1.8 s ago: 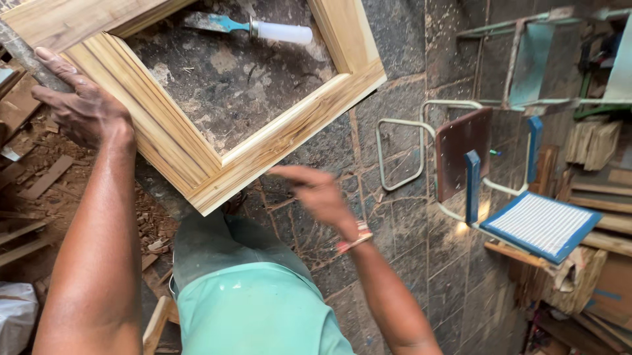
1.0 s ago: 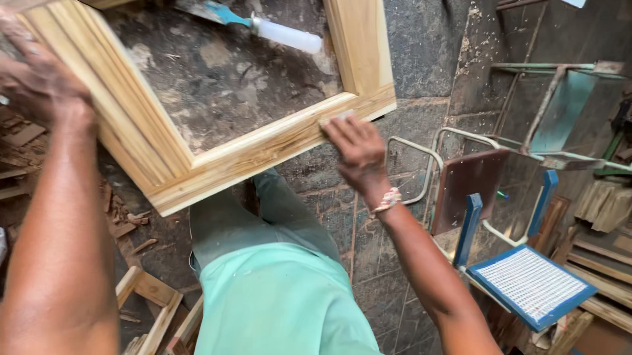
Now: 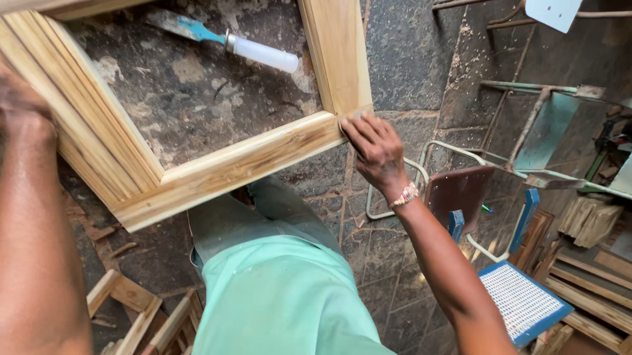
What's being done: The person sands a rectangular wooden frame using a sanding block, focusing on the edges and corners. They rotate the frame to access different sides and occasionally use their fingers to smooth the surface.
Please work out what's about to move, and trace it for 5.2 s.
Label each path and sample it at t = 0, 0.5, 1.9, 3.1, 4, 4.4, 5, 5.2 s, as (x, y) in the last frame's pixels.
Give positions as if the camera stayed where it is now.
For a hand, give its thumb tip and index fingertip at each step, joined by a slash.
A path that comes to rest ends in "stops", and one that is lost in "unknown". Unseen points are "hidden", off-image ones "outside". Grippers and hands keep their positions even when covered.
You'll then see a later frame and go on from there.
flat dark sanding block: (346, 131) (369, 132) (340, 122) (367, 119) hidden hidden hidden hidden
right hand: (360, 138)/(348, 126) (382, 129)/(362, 117) (353, 121)/(344, 114) (364, 124)/(354, 115) (361, 141)/(333, 109) (369, 141)/(340, 110) (375, 134)/(350, 112) (395, 101)/(363, 61)

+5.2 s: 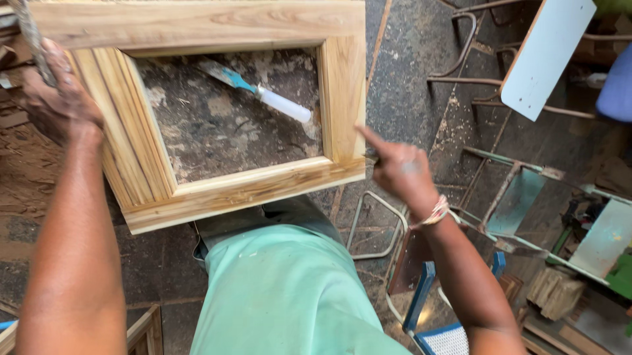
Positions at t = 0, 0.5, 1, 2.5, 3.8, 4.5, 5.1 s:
flat dark sanding block: hidden (352, 88) (376, 96) (360, 25) (360, 40) (354, 27) (364, 24)
left hand: (44, 48)/(52, 72) (55, 53)/(66, 82) (58, 60)/(68, 86) (66, 59)/(77, 87) (66, 53)/(79, 83) (74, 63)/(94, 90) (89, 67)/(92, 87)
right hand: (383, 159)/(360, 124) (353, 92)/(348, 32) (384, 99)/(355, 36) (370, 30)/(352, 29) (359, 47)/(351, 23) (351, 41)/(344, 13) (371, 33)/(360, 32)

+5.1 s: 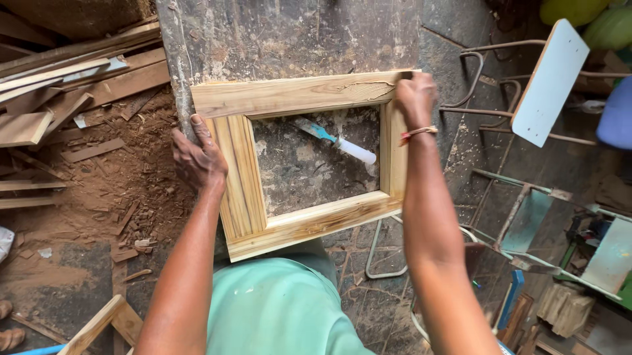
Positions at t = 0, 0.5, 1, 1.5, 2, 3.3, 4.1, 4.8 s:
flat dark sanding block: (406, 78) (336, 89) (293, 112) (252, 135) (257, 118) (245, 103) (335, 232) (296, 246)
left hand: (193, 122)/(181, 135) (203, 118)/(179, 123) (206, 114)/(191, 117) (212, 112)/(199, 115) (213, 111)/(200, 114) (212, 114)/(198, 118) (193, 105)/(194, 112) (236, 219)/(235, 218)
right hand: (413, 85)/(402, 84) (331, 96)/(327, 74) (257, 133)/(238, 115) (267, 125)/(250, 117) (261, 118)/(248, 112) (252, 112)/(231, 93) (332, 235)/(331, 218) (297, 249)/(300, 234)

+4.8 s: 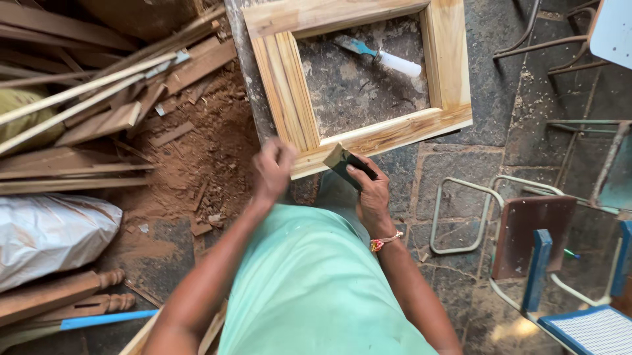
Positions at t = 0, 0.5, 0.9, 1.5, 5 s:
flat dark sanding block: (349, 167) (331, 157) (331, 160) (299, 125) hidden
left hand: (290, 146)/(289, 148) (319, 170)/(315, 173) (315, 169)/(310, 170) (285, 136)/(281, 140) unknown
right hand: (349, 170)/(351, 156) (347, 157)/(341, 140) (353, 156)/(347, 135) (355, 161)/(354, 142) (313, 176)/(323, 144)

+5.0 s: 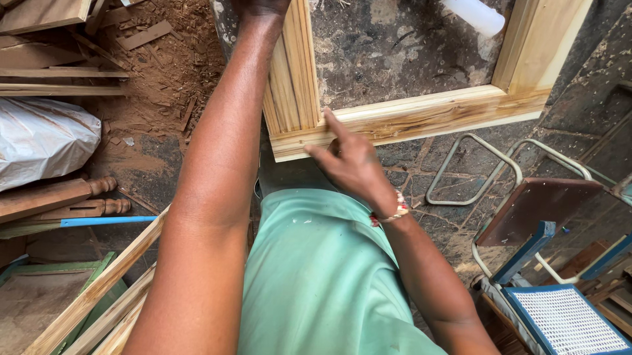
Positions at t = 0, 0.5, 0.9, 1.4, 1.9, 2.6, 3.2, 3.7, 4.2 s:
rectangular wooden frame: (400, 35) (400, 35) (400, 35) (400, 35) (400, 35) (400, 35) (400, 35) (400, 35) (418, 14)
right hand: (309, 150)/(331, 104) (305, 168)/(315, 127) (334, 113)/(343, 76) outside outside outside outside (344, 104)/(360, 65) (363, 129)/(379, 101)

